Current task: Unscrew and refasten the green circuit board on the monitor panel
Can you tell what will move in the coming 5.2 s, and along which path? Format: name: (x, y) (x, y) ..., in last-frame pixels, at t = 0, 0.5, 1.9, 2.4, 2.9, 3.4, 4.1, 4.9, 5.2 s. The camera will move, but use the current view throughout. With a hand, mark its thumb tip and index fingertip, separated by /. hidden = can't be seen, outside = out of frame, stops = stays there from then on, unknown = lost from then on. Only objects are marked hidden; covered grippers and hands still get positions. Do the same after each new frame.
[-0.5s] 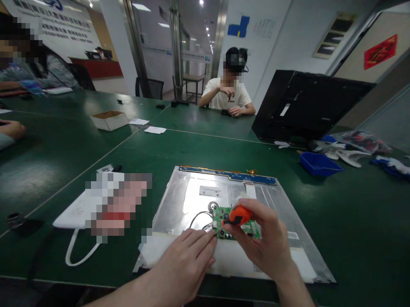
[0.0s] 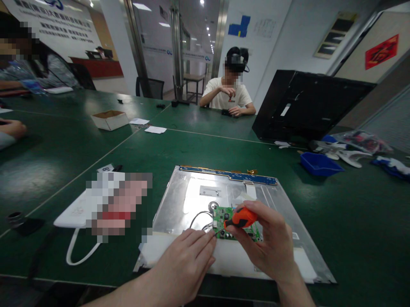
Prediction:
orange and black screwdriver: (238, 219) (256, 215) (271, 174) (273, 172) (272, 173) (270, 176) (272, 174) (273, 171) (291, 171)
left hand: (212, 256)/(221, 244) (210, 255)/(220, 250) (221, 192)/(226, 195) (248, 199)/(256, 202) (253, 209)/(256, 211) stops
right hand: (234, 227)/(244, 206) (253, 221)/(275, 205) (282, 170)/(283, 174) (286, 167)/(281, 174) (283, 167)/(281, 173) (280, 169)/(278, 176) (283, 168)/(281, 174) (282, 172)/(289, 168) (298, 165)/(302, 163)

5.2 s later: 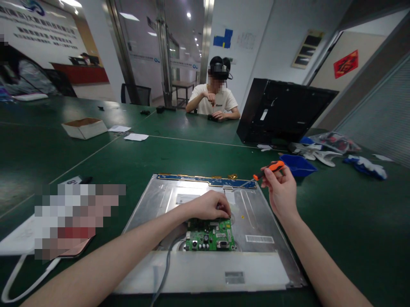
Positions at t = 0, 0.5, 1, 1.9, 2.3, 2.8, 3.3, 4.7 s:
orange and black screwdriver: (261, 175) (245, 194) (243, 196) stops
right hand: (265, 170)/(271, 167) (240, 196)/(250, 174) (238, 199)/(246, 179) stops

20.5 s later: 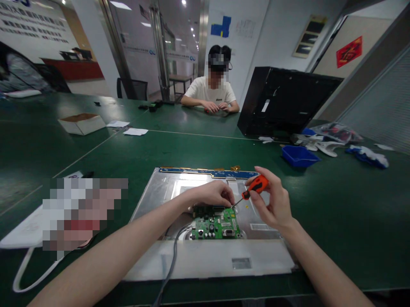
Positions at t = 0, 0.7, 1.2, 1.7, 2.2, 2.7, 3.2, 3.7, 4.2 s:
right hand: (250, 193)/(255, 169) (250, 192)/(254, 168) (247, 192)/(254, 169) (241, 194)/(252, 172) stops

